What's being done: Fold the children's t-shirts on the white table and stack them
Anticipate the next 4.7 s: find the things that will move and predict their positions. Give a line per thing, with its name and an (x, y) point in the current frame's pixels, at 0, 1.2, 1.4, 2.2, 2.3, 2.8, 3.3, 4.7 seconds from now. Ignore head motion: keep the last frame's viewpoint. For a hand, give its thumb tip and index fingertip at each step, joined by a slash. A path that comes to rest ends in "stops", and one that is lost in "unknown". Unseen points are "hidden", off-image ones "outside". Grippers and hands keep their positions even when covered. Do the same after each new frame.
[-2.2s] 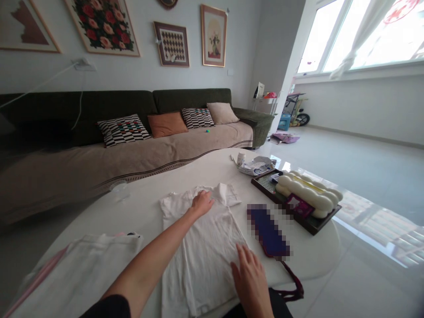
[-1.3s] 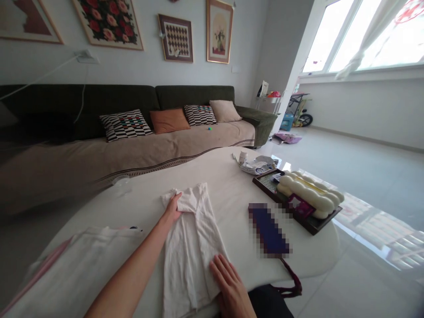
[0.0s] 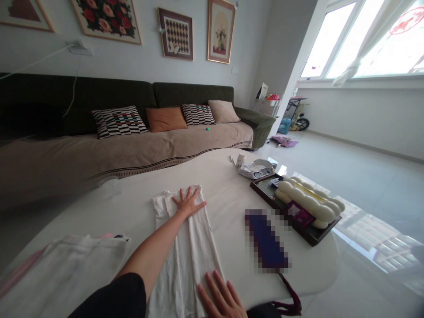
white t-shirt with colorful print: (189, 252) (175, 284) (176, 286) outside outside (181, 265) (176, 266) (168, 284)
left hand: (206, 203)/(198, 189) outside outside outside outside (155, 238)/(159, 234) (151, 234)/(152, 219) (168, 273)/(167, 248)
right hand: (207, 308)/(198, 290) outside outside outside outside (203, 235)/(196, 228) (197, 229)/(193, 215) (172, 268)/(179, 242)

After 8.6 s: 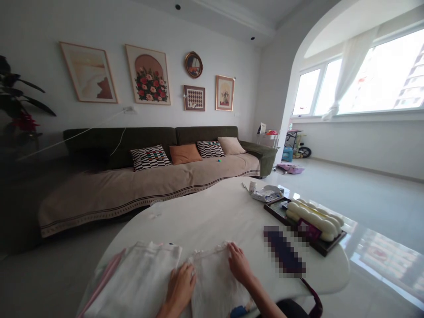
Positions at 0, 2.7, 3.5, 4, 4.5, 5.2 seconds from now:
white t-shirt with colorful print: (217, 281) (223, 259) (236, 220) (242, 206) stops
right hand: (233, 262)/(226, 246) (214, 285)/(211, 265) (231, 230)/(234, 220) (231, 216)/(234, 205) outside/(151, 287) (170, 252)/(173, 250)

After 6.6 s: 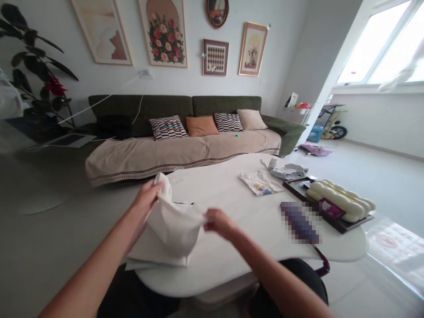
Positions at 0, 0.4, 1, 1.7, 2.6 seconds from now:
white number 7 jersey with navy trim: (176, 221) (224, 165) (226, 229) (228, 231) (231, 215)
left hand: (164, 184)/(161, 182) (172, 178)/(167, 175) unknown
right hand: (216, 182)/(214, 179) (266, 184)/(266, 180) (273, 240)/(273, 244) (269, 216)/(268, 216) (256, 184)/(257, 182)

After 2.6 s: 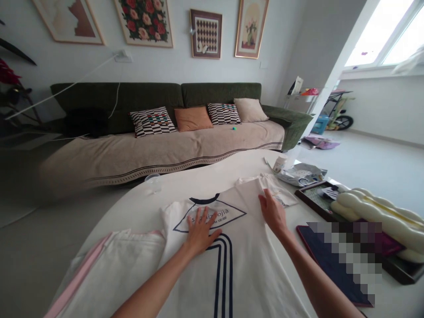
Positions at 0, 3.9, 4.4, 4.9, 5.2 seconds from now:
white number 7 jersey with navy trim: (222, 256) (246, 273) (245, 276) (245, 272) (247, 271)
left hand: (221, 230)/(218, 213) (206, 230)/(204, 213) (212, 227)/(207, 212) (215, 230)/(211, 215) (243, 222)/(238, 211)
right hand: (261, 198)/(261, 194) outside outside/(210, 299) outside/(262, 315) (303, 286)/(306, 271)

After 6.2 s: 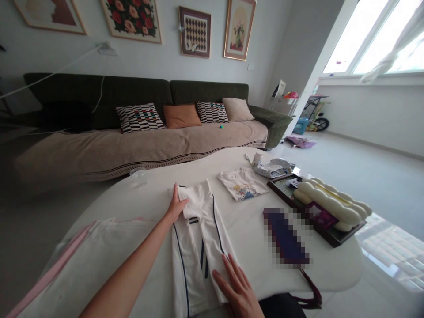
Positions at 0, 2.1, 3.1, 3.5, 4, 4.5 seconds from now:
white number 7 jersey with navy trim: (201, 243) (199, 237) (192, 266) (190, 268) (187, 276) (184, 272)
left hand: (188, 199)/(181, 185) (215, 200)/(211, 189) (210, 223)/(208, 205) outside outside (156, 278)/(168, 262)
right hand: (235, 298)/(214, 275) (219, 254)/(213, 238) outside/(204, 314) outside/(202, 313) outside (222, 255)/(213, 243)

